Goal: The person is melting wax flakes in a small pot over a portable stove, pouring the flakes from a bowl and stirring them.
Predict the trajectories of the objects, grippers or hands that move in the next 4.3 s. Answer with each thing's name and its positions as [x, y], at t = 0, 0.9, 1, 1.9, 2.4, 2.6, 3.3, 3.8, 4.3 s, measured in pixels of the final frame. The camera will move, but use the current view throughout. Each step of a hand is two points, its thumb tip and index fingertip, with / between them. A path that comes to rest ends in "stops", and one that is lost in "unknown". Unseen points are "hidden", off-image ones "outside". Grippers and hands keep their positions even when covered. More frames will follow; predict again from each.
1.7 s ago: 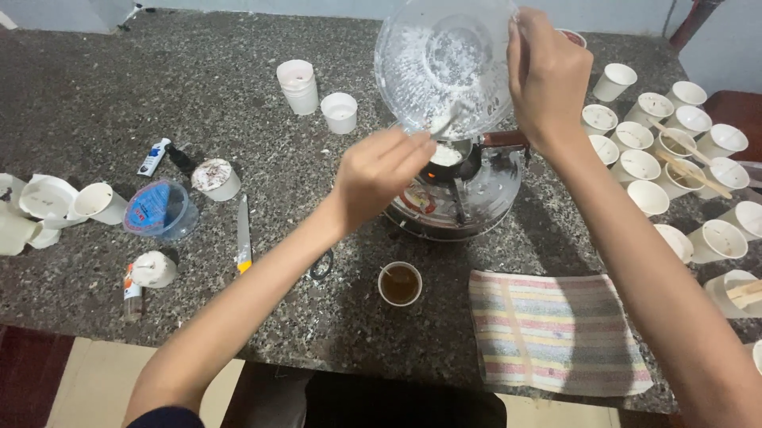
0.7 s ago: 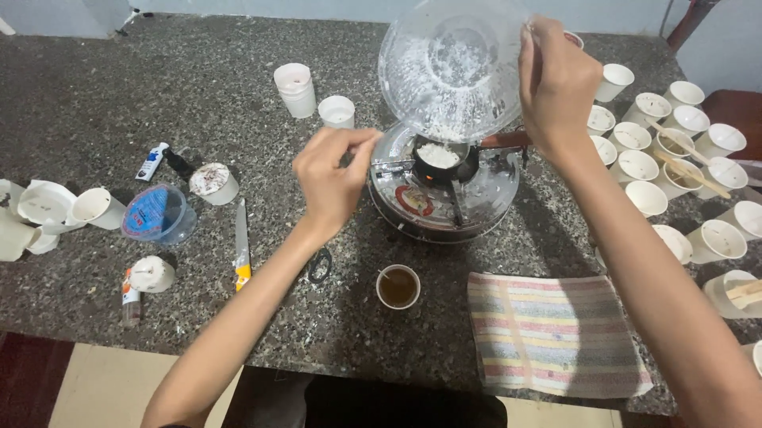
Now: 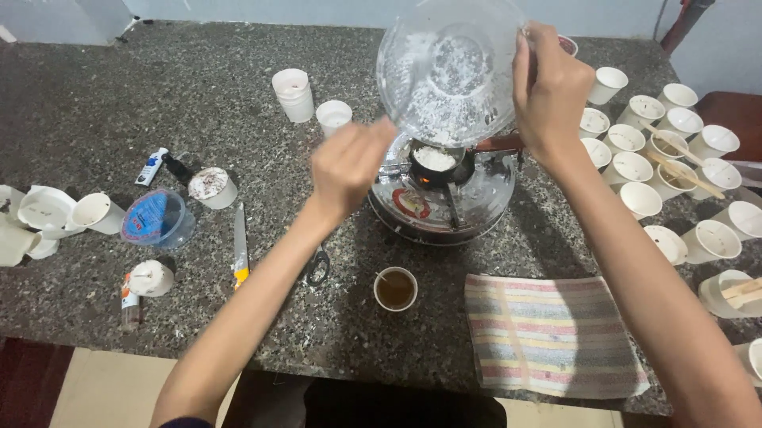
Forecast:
metal spoon: [404, 105] [404, 136] [410, 141] [424, 126] [433, 128] [426, 168] [406, 123] [423, 118] [427, 122]
left hand: [389, 127]/[393, 123] [389, 155]/[385, 168] [398, 157]/[386, 176] [402, 154]/[408, 157] [413, 160]/[421, 155] [413, 187]/[412, 186] [392, 143]/[393, 149] [403, 134]/[409, 140] [411, 141]/[414, 146]
right hand: [526, 37]/[522, 33] [526, 48]/[522, 41] [527, 49]/[522, 41] [529, 48]/[527, 37] [521, 52]/[522, 37] [522, 52]/[520, 34] [521, 54]/[518, 37] [520, 54]/[516, 35] [514, 57]/[513, 37]

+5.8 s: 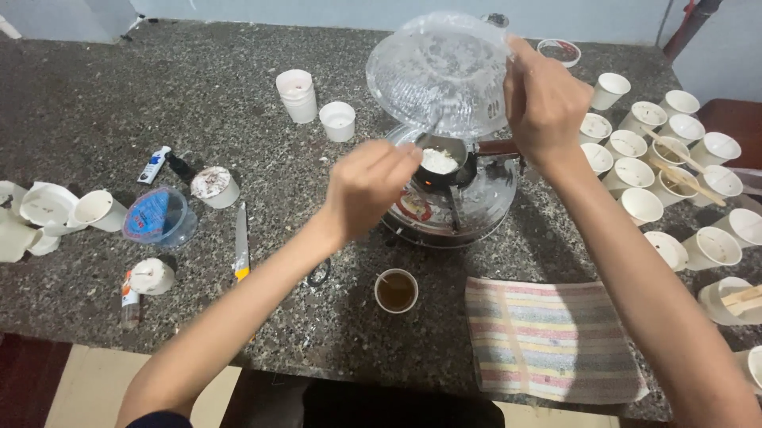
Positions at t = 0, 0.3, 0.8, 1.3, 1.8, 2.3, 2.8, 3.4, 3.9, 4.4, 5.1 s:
clear plastic bowl: [439, 76] [452, 73] [470, 64] [292, 94] [280, 160] stops
metal spoon: [426, 134] [411, 153] [404, 150] [389, 173] [384, 172] [405, 159] [429, 166] [424, 169] [414, 176] stops
left hand: [411, 148]/[415, 153] [389, 151]/[403, 158] [375, 152]/[371, 152] [391, 190]/[391, 187] [379, 190]/[383, 185] [384, 158]/[394, 169] [406, 181]/[408, 184] [405, 185]/[401, 175] [405, 240]/[391, 184] [396, 235]/[388, 170] [384, 229]/[369, 181]
right hand: [519, 56]/[513, 36] [530, 55]/[529, 38] [552, 35]/[549, 35] [369, 97]/[360, 106] [321, 118]/[343, 118] [511, 156]/[505, 130] [496, 165]/[501, 151] [491, 171]/[505, 166] [488, 164]/[501, 161] [489, 169]/[502, 163] [492, 176]/[503, 172]

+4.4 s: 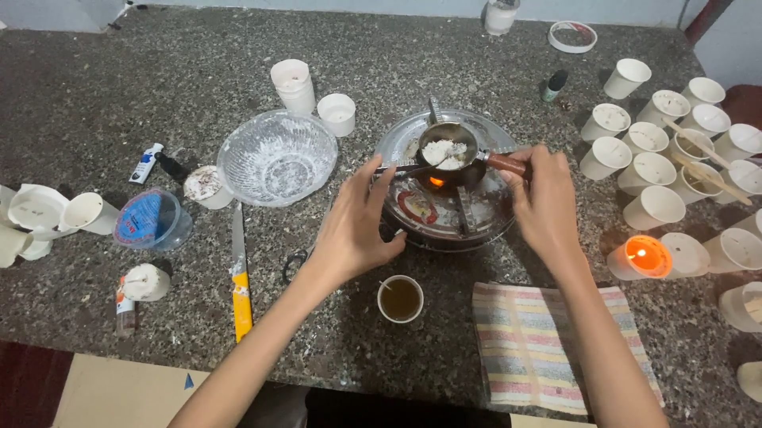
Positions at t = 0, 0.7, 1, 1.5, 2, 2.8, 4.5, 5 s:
small pot with wooden handle: [449, 151] [451, 156] [451, 157] [450, 163] [450, 167] [449, 165] [445, 158] [446, 158]
left hand: [400, 239]/[391, 170] [387, 237]/[372, 186] [367, 277]/[362, 258] [370, 286]/[366, 273] [366, 288]/[364, 276] [364, 290]/[362, 277] [460, 404]/[472, 421] [372, 391]/[417, 378]

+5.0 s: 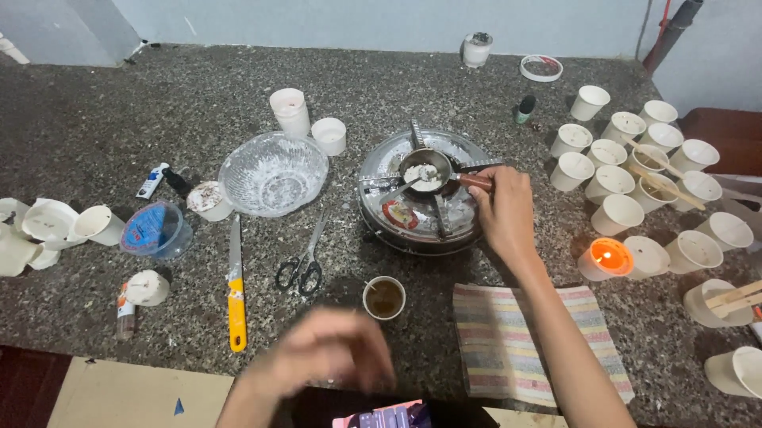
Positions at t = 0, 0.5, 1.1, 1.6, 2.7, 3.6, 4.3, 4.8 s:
metal spoon: [399, 190] [404, 187] [417, 165] [424, 162] [402, 168] [427, 172] [398, 166] [401, 170]
left hand: [349, 366]/[393, 360] [393, 205]/[382, 222] [412, 143]/[403, 165] [431, 152]/[413, 162] [391, 152]/[388, 169] [432, 161]/[414, 170] [388, 149]/[379, 174] [392, 160]/[383, 167]

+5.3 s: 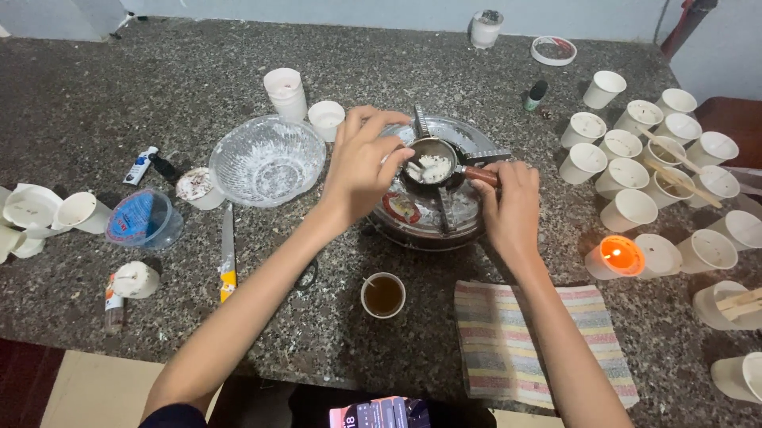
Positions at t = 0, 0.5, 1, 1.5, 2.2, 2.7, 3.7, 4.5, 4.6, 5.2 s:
metal spoon: [414, 164] [414, 165] [421, 159] [419, 157] [417, 164] [404, 163] [395, 151] [418, 166] [419, 157] [396, 155]
left hand: [412, 147]/[401, 163] [416, 149]/[403, 163] [422, 153]/[408, 157] [414, 153]/[405, 161] [417, 156]/[407, 163] [396, 148]/[388, 165] [377, 137]/[381, 150] [422, 153]/[406, 159] [419, 149]/[405, 157] [395, 128]/[360, 128]

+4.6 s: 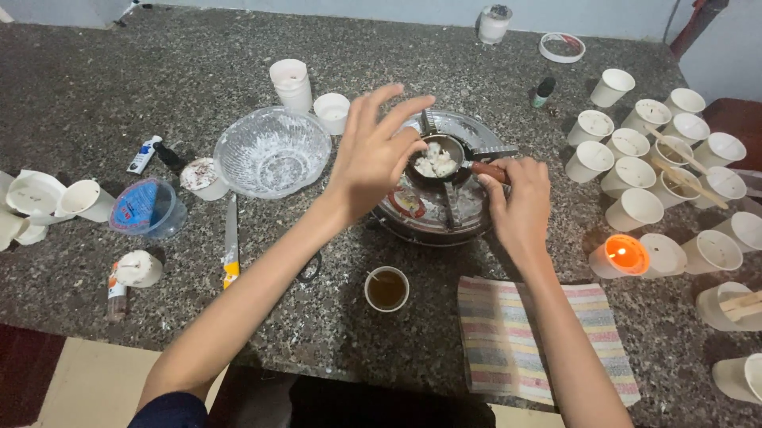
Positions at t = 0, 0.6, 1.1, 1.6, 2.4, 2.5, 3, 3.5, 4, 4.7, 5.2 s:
metal spoon: [426, 151] [401, 148] stops
paper cup of amber wax with wick: [387, 289] [387, 289] [387, 289] [387, 289] [387, 289] [387, 289] [387, 289] [387, 290] [448, 281] [634, 187] [631, 177]
left hand: [427, 143]/[412, 151] [402, 121]/[367, 120] [667, 187]/[690, 151] outside outside outside [422, 318]/[360, 239] [407, 307]/[361, 241] [471, 304]/[440, 216] [666, 221]/[656, 102] [640, 197]/[642, 122]
right hand: [480, 174]/[491, 174] [475, 176]/[491, 167] [482, 173]/[482, 173] [475, 172]/[489, 161] [482, 174]/[477, 168] [486, 174]/[479, 167] [482, 173]/[487, 167] [484, 173]/[487, 169] [482, 172]/[488, 168] [472, 173]/[470, 173] [479, 175]/[488, 169]

